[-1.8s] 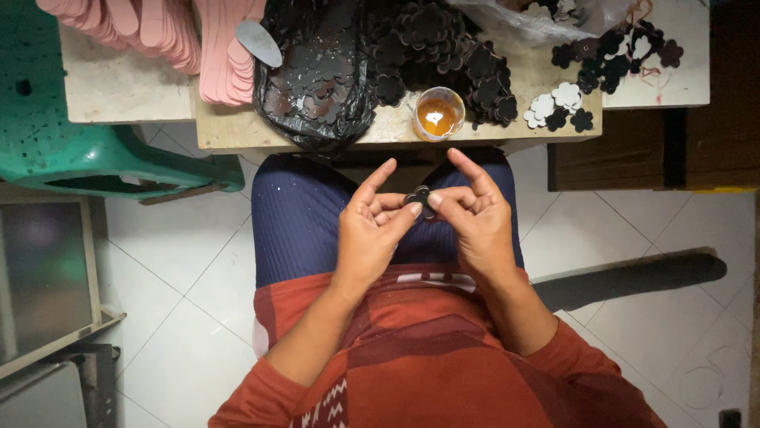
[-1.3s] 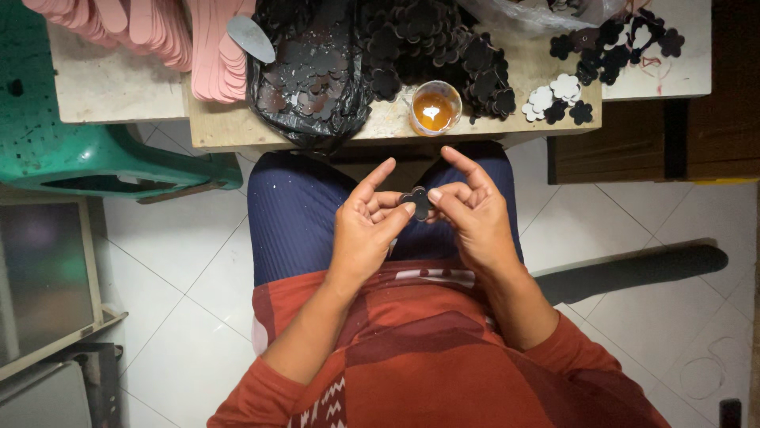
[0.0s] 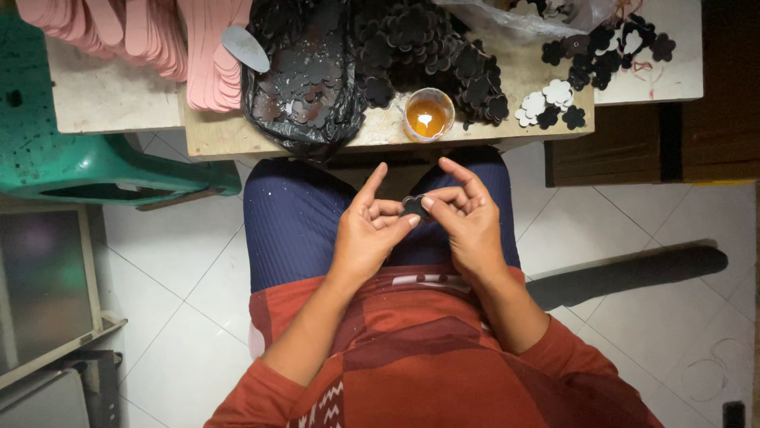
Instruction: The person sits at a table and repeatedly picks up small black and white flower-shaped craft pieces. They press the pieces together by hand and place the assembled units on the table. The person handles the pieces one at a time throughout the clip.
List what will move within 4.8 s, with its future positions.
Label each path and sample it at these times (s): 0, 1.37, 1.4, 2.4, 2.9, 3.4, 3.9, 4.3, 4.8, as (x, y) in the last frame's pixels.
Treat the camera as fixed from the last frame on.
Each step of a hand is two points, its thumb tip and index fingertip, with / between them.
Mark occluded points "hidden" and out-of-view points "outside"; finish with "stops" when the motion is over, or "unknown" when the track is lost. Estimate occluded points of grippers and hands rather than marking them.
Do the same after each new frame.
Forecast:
layered black flower piece: (416, 208) (476, 119) (482, 105) hidden hidden hidden hidden hidden hidden
small black flower cutout with white back: (549, 117) (549, 117) (549, 117) (549, 117) (550, 102) (547, 104) (521, 163) (493, 180) (410, 157)
left hand: (413, 219)/(382, 165) (401, 196)/(394, 169) (402, 194)/(395, 169) (439, 176)/(441, 169) (484, 145)/(484, 137) (500, 131)/(501, 122) (542, 130)/(536, 110) (502, 154)/(494, 133) (397, 139)/(403, 130)
right hand: (430, 201)/(442, 162) (482, 123)/(521, 78) (489, 107)/(536, 62) (593, 106)/(639, 61) (572, 92)/(636, 42) (577, 84)/(635, 35) (616, 105)/(631, 79) (552, 123)/(566, 92) (438, 118)/(454, 74)

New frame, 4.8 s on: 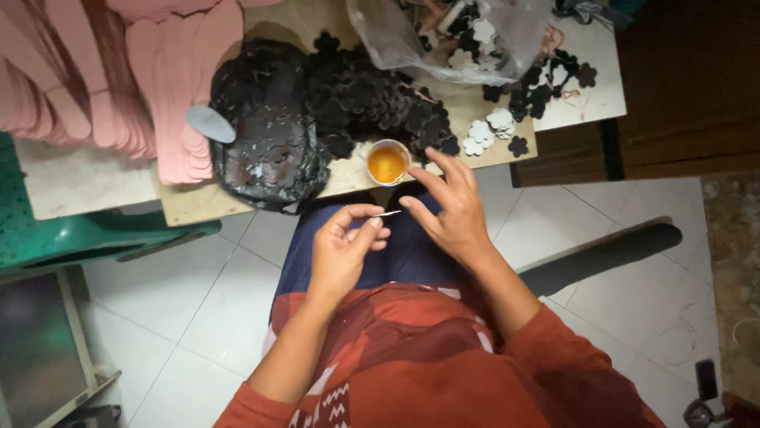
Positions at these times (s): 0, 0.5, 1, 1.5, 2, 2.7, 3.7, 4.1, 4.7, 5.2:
small black flower cutout with white back: (387, 214) (330, 228) (322, 216) (330, 208) (353, 217) (349, 223) (356, 236) (348, 217) (347, 207) (331, 193)
larger dark brown flower cutout: hidden hidden hidden hidden hidden hidden hidden hidden (242, 142) (251, 161)
left hand: (376, 221)/(380, 211) (322, 230)/(317, 211) (311, 218)/(309, 199) (321, 212)/(318, 194) (333, 220)/(334, 192) (336, 223)/(333, 194) (338, 235)/(347, 204) (268, 185)/(267, 181) (228, 146)/(228, 145) (235, 161)/(240, 161)
right hand: (407, 202)/(415, 169) (358, 193)/(372, 167) (362, 197)/(381, 173) (373, 213)/(390, 190) (379, 237)/(361, 223) (374, 237)/(354, 223) (362, 236)/(369, 179) (361, 222)/(365, 173) (360, 210)/(363, 167) (342, 195)/(351, 147)

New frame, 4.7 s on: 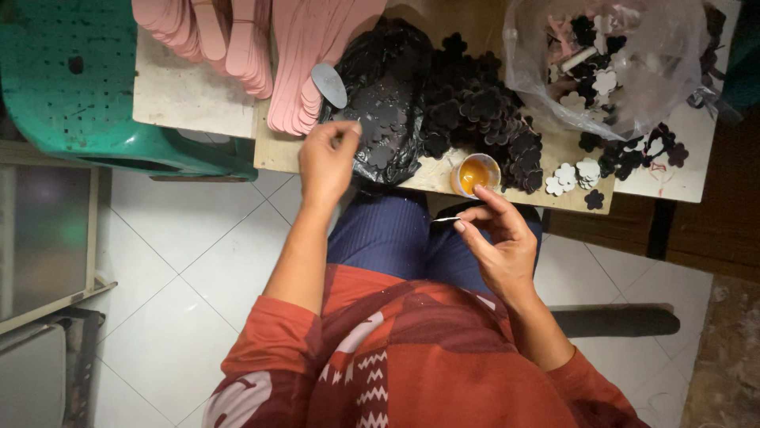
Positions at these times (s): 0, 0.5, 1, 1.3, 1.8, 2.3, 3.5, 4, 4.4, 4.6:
small black flower cutout with white back: (446, 219) (442, 203) (390, 121) (383, 156) (454, 226) (472, 247) (450, 266) stops
larger dark brown flower cutout: (367, 127) (375, 149) (367, 211) (387, 212) (419, 230) (430, 245) (443, 254) (445, 260) stops
left hand: (356, 128)/(353, 125) (363, 145)/(364, 145) (347, 217)/(355, 218) (383, 213)/(392, 216) (405, 233)/(409, 224) (422, 252)/(405, 201) (422, 242)/(436, 222) (425, 243)/(441, 224) (426, 246)/(437, 225) (437, 259)/(435, 224)
right hand: (460, 226)/(477, 189) (454, 209)/(480, 169) (392, 133)/(426, 77) (396, 165)/(441, 116) (471, 228)/(498, 167) (493, 248)/(520, 192) (468, 263)/(495, 200) (464, 261)/(487, 201) (461, 262)/(482, 204) (459, 262)/(481, 203)

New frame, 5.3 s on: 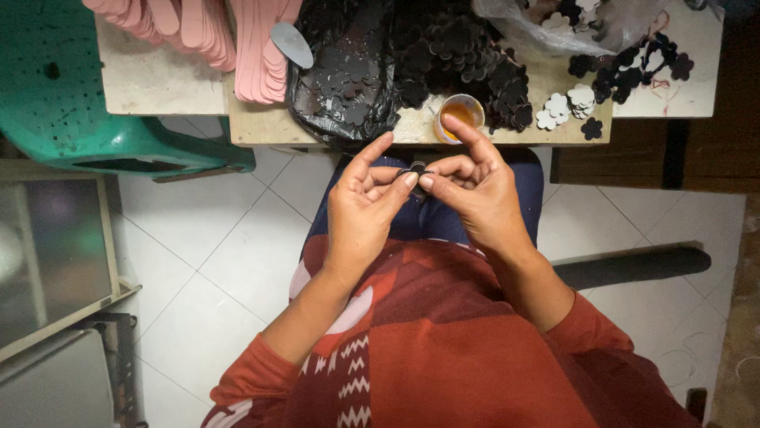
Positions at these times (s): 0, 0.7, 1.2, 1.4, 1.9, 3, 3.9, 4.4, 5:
small black flower cutout with white back: (416, 177) (416, 178) (408, 171) (408, 172) (410, 172) (410, 167) (447, 180) (525, 80) hidden
larger dark brown flower cutout: (416, 178) (416, 179) (408, 172) (408, 173) (410, 173) (410, 167) (447, 180) (525, 80) hidden
left hand: (409, 178)/(390, 134) (409, 181)/(388, 136) (401, 176)/(382, 135) (400, 176)/(383, 136) (404, 176)/(386, 137) (395, 166)/(384, 138) (451, 191)/(446, 140) (434, 167)/(429, 134) (437, 166)/(431, 137)
right hand: (429, 181)/(447, 121) (430, 179)/(445, 124) (426, 174)/(444, 121) (420, 173)/(432, 125) (423, 172)/(433, 127) (445, 147)/(459, 108) (456, 166)/(461, 121) (532, 70)/(564, 44) (601, 73)/(655, 47)

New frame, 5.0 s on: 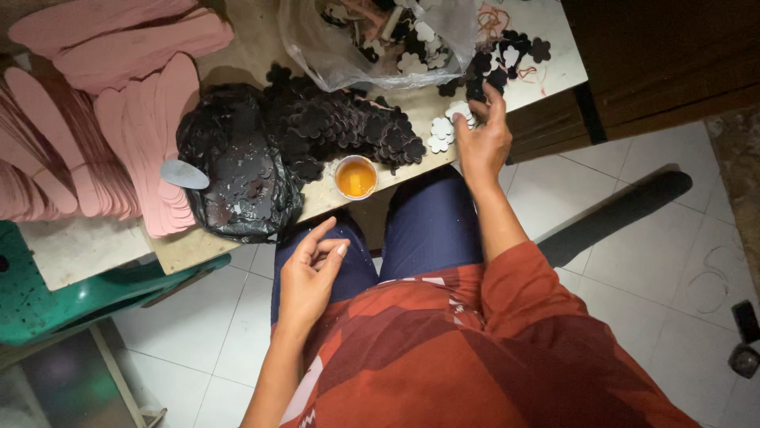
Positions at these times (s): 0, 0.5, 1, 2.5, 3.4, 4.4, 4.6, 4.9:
small black flower cutout with white back: (460, 113) (460, 113) (463, 116) (384, 241) (312, 265) (312, 258) (324, 262) (322, 277)
left hand: (343, 249)/(332, 222) (342, 252)/(331, 226) (343, 252)/(334, 226) (372, 274)/(357, 238) (298, 262)/(305, 249) (297, 266)/(293, 240) (307, 273)/(302, 241) (309, 277)/(305, 246)
right hand: (457, 110)/(488, 78) (455, 117)/(473, 74) (457, 110)/(476, 66) (401, 250)/(416, 226) (329, 225)/(339, 200) (363, 265)/(362, 256) (356, 292)/(337, 280) (343, 292)/(318, 286)

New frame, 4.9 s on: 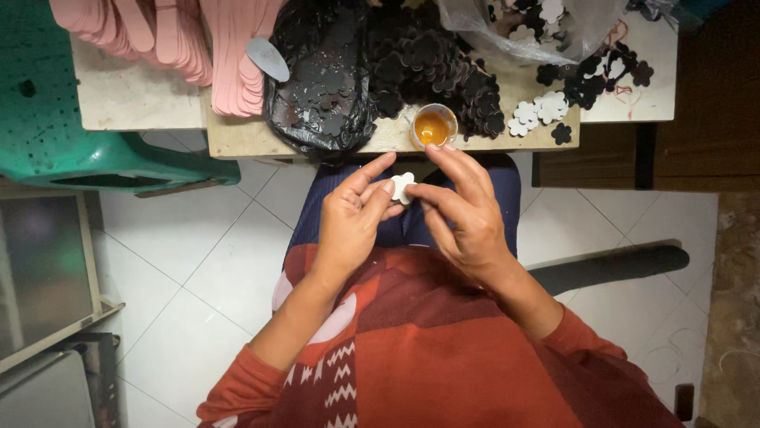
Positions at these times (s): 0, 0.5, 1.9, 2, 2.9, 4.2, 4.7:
small black flower cutout with white back: (403, 188) (405, 194) (422, 193) (426, 185) (422, 173) (416, 172) (413, 175)
larger dark brown flower cutout: hidden hidden hidden hidden hidden (320, 117) (335, 163)
left hand: (390, 183)/(391, 155) (391, 191)/(391, 160) (393, 180)/(405, 171) (371, 150)/(373, 158) (302, 71)/(305, 73) (324, 115)/(311, 93) (338, 158)/(333, 159)
right hand: (428, 204)/(414, 186) (425, 214)/(412, 198) (436, 198)/(450, 155) (441, 191)/(458, 149) (436, 182)/(446, 143) (431, 179)/(440, 145) (428, 182)/(437, 148)

